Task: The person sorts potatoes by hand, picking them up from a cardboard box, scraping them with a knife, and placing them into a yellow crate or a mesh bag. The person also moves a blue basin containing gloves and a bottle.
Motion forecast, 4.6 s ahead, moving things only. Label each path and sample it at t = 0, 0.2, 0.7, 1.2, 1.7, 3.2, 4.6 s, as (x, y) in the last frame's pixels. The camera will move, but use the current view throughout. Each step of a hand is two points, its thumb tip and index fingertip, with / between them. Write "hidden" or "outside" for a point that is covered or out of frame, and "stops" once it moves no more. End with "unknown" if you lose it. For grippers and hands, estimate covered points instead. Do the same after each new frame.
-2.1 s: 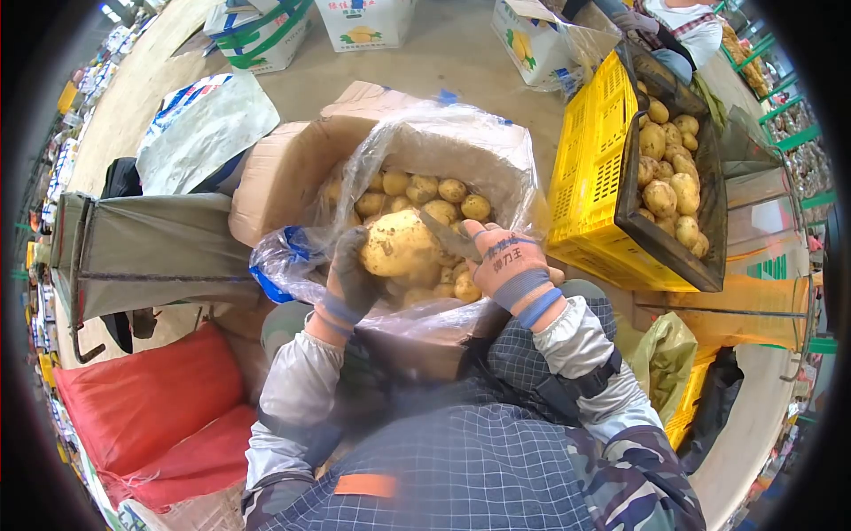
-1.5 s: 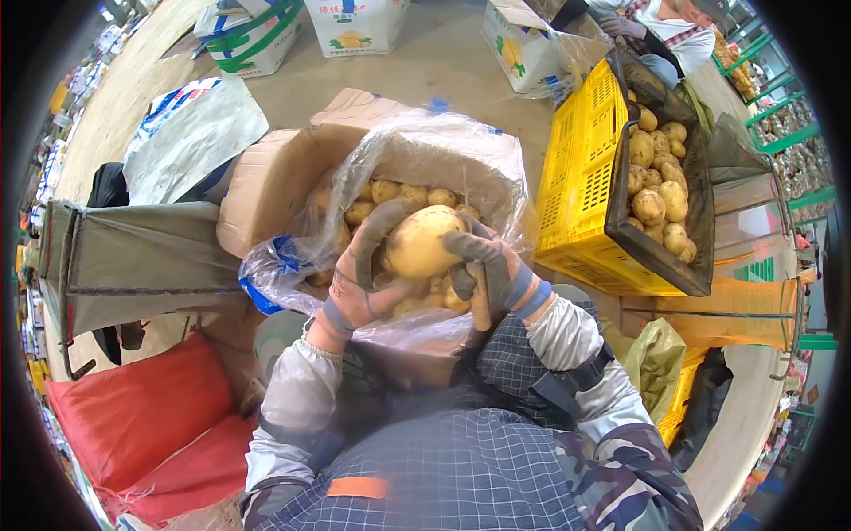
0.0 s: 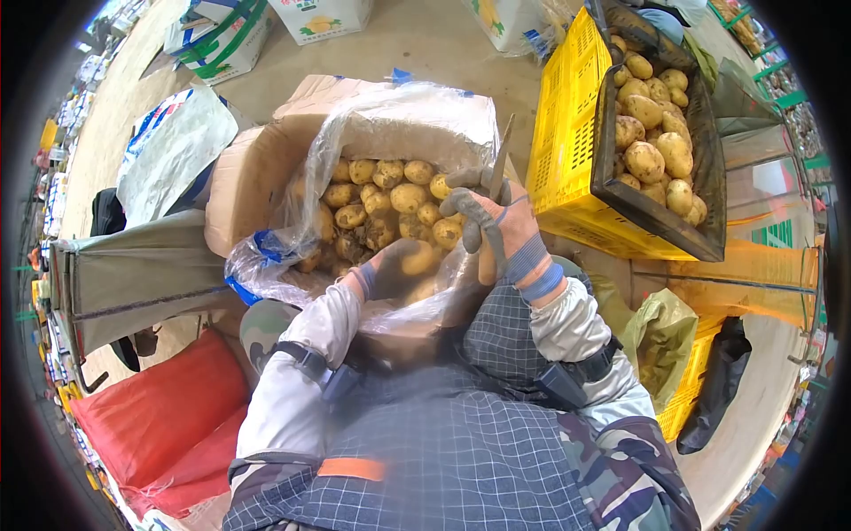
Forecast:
wooden-handled knife: (495, 192) (485, 191) (430, 229) (400, 244) (386, 239) (376, 251) (394, 249)
large oval potato: (418, 258) (429, 267) (369, 253) (345, 240) (355, 243) (346, 238) (347, 241)
small yellow potato: hidden hidden (340, 214) (313, 208) (330, 205) (305, 204) (302, 198)
left hand: (424, 252)/(444, 258) (432, 250)/(451, 262) (310, 200)/(360, 198) (286, 200)/(329, 192) (303, 193)/(345, 190) (288, 207)/(320, 200) (271, 199)/(331, 172)
right hand: (458, 189)/(453, 184) (452, 186)/(449, 184) (430, 241)/(435, 202) (413, 253)/(410, 238) (374, 259)/(354, 201) (373, 265)/(387, 222) (364, 240)/(363, 233)

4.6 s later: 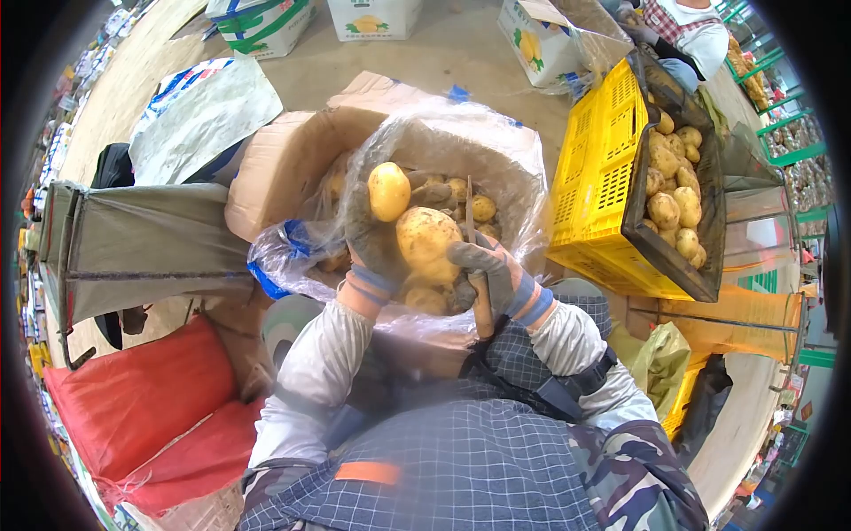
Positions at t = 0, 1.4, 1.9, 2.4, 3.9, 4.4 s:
wooden-handled knife: (475, 259) (617, 215) (579, 201) (561, 199) (478, 236) (468, 250)
small yellow potato: (388, 191) (389, 240) (116, 251) hidden hidden hidden
left hand: (357, 185)/(421, 173) (405, 232)/(409, 215) (473, 246)/(479, 224) unknown
right hand: (453, 246)/(438, 239) (597, 211)/(584, 198) (555, 193)/(553, 184) (537, 191)/(529, 185) (473, 254)/(475, 215) (472, 257)/(468, 218)

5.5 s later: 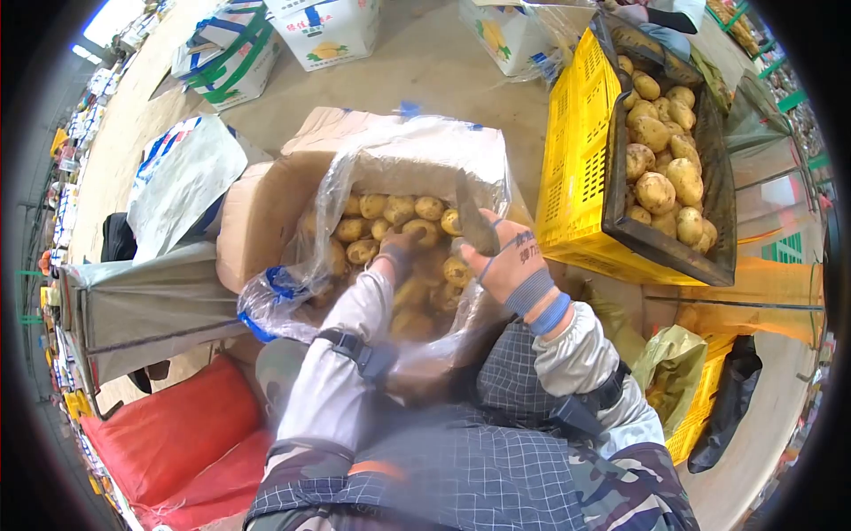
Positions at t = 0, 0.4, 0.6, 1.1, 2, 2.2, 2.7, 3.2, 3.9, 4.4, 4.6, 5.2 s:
wooden-handled knife: (479, 232) (487, 223) (455, 249) (412, 285) (416, 264) (413, 286) (412, 284) (409, 305) (454, 289) (667, 232) (598, 253) (422, 266)
plump golden potato: (420, 235) (430, 236) (392, 261) (350, 294) (367, 294) (364, 297) (359, 285) (363, 277) (406, 239) (682, 171) hidden hidden
speckled yellow potato: hidden hidden hidden hidden hidden hidden hidden hidden hidden (464, 272) (452, 265) (368, 271)
left hand: (424, 237)/(409, 227) (426, 228)/(429, 223) (376, 249)/(401, 238) (319, 285)/(351, 270) (339, 289)/(364, 265) (327, 277)/(368, 267) (325, 260)/(368, 262) (321, 254)/(366, 264) (349, 228)/(387, 231) (471, 283)/(449, 249) (461, 267)/(454, 247) (328, 257)/(378, 263)
right hand: (457, 249)/(474, 212) (469, 237)/(485, 199) (454, 265)/(460, 226) (437, 281)/(432, 268) (414, 286)/(419, 246) (422, 298)/(419, 266) (420, 302)/(413, 267) (419, 311)/(413, 285) (417, 242)/(422, 231) (685, 185)/(654, 171) (604, 201)/(577, 186) (409, 287)/(417, 238)

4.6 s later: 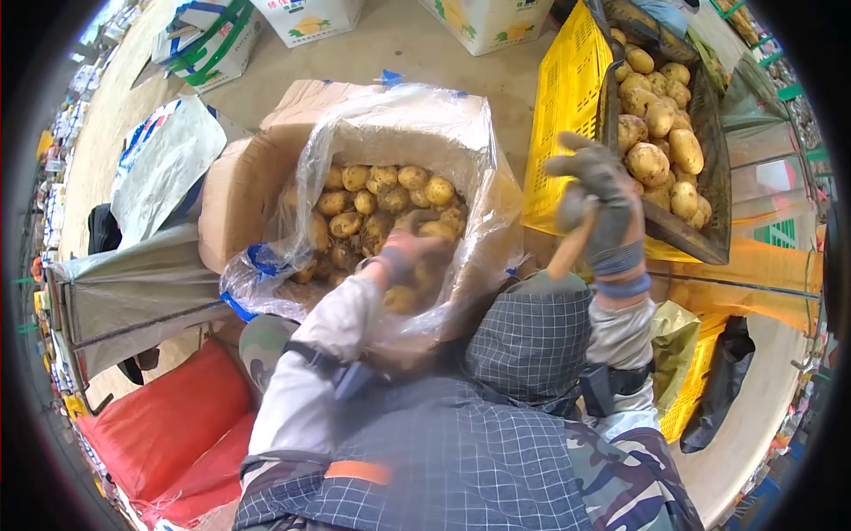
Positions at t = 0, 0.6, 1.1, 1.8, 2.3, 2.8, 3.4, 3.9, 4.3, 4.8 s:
wooden-handled knife: (589, 219) (402, 235) (389, 228) (380, 242) (399, 224) (389, 249) (602, 190) (535, 191) (451, 212) (385, 248)
speckled yellow potato: (436, 235) (345, 242) (336, 229) (338, 230) (347, 232) (353, 230) (615, 127) hidden hidden hidden
long dirt-streaked potato: hidden hidden hidden hidden hidden hidden hidden hidden (367, 217) (333, 264)
left hand: (445, 237)/(438, 217) (304, 228)/(356, 233) (311, 216)/(354, 226) (307, 213)/(348, 219) (366, 251)/(344, 200) (371, 251)/(349, 200) (374, 234)/(363, 219) (405, 192)/(380, 158) (348, 217)/(374, 200) (293, 249)/(346, 237)
right hand: (595, 164)/(566, 149) (388, 256)/(396, 206) (393, 248)/(386, 206) (388, 250)/(380, 207) (400, 241)/(397, 199) (402, 256)/(390, 221) (625, 136)/(588, 131) (504, 187)/(490, 177) (437, 229)/(445, 190) (384, 269)/(386, 225)

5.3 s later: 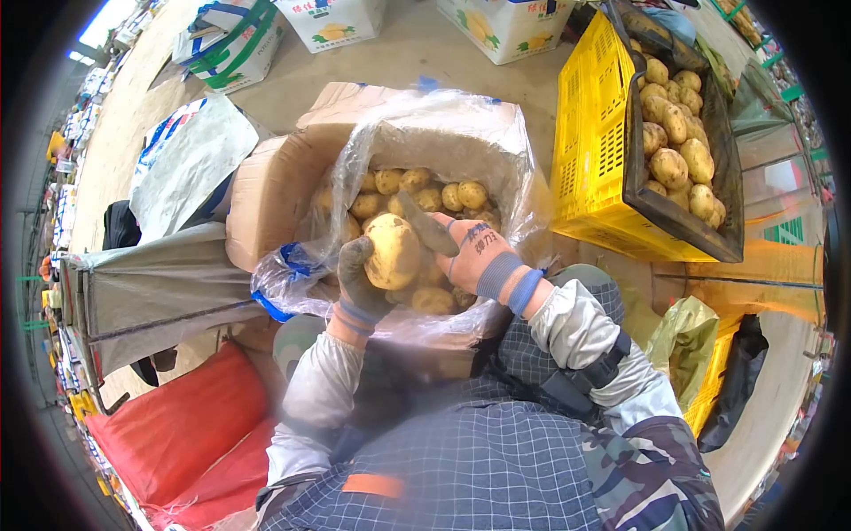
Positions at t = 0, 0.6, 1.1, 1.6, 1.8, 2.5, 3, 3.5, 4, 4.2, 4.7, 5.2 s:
wooden-handled knife: (437, 236) (427, 243) (424, 244) (425, 245) (424, 238) (448, 209) (430, 223) (440, 214) (431, 228) (427, 245) (523, 217) (583, 196)
long dirt-streaked potato: (392, 251) (388, 247) (386, 247) (388, 249) (391, 243) (396, 244) (396, 234) (402, 231) (395, 232) (396, 227) (492, 164) (701, 163)
left hand: (352, 236)/(404, 228) (360, 233)/(407, 224) (360, 231)/(403, 223) (362, 230)/(404, 223) (364, 229)/(405, 220) (374, 236)/(405, 221) (409, 248)/(396, 209) (415, 246)/(398, 210) (409, 246)/(389, 207) (410, 242)/(388, 208) (404, 244)/(391, 221) (476, 205)/(453, 185)
right hand: (434, 255)/(431, 214) (429, 262)/(421, 217) (428, 261)/(421, 219) (429, 262)/(418, 221) (429, 253)/(424, 212) (449, 226)/(454, 194) (431, 242)/(433, 206) (443, 232)/(448, 202) (443, 243)/(434, 216) (442, 248)/(433, 221) (521, 158)/(504, 162) (578, 161)/(562, 145)

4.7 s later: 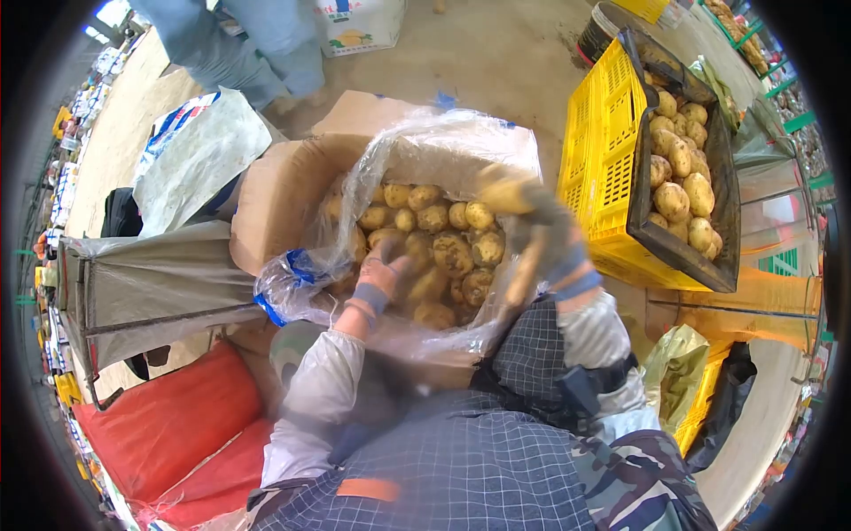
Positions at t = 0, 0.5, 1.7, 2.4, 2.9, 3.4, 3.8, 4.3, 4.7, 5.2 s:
wooden-handled knife: (536, 246) (594, 229) (457, 277) (486, 274) (557, 237) (547, 244) (456, 262) (469, 226) (461, 232) (451, 253)
long dirt-streaked potato: (507, 190) (703, 199) stops
round yellow potato: hidden hidden (420, 259) (428, 243) (543, 176) (517, 196) (413, 278) hidden hidden hidden
blemished oval potato: hidden hidden hidden hidden (397, 199) (427, 196) (417, 227) (428, 240) stops
left hand: (414, 261)/(402, 237) (483, 226)/(462, 205) (394, 259)/(424, 245) (429, 273)/(413, 210) (414, 210)/(391, 188) (422, 193)/(436, 193) (416, 258)/(422, 240) (436, 267)/(420, 211) stops
right hand: (539, 190)/(521, 191) (593, 197)/(578, 179) (467, 280)/(456, 254) (448, 265)/(442, 221) (560, 196)/(540, 194) (525, 217)/(515, 191) (443, 286)/(445, 234) (471, 246)/(475, 204) (469, 255)/(464, 216) (468, 262)/(452, 230)

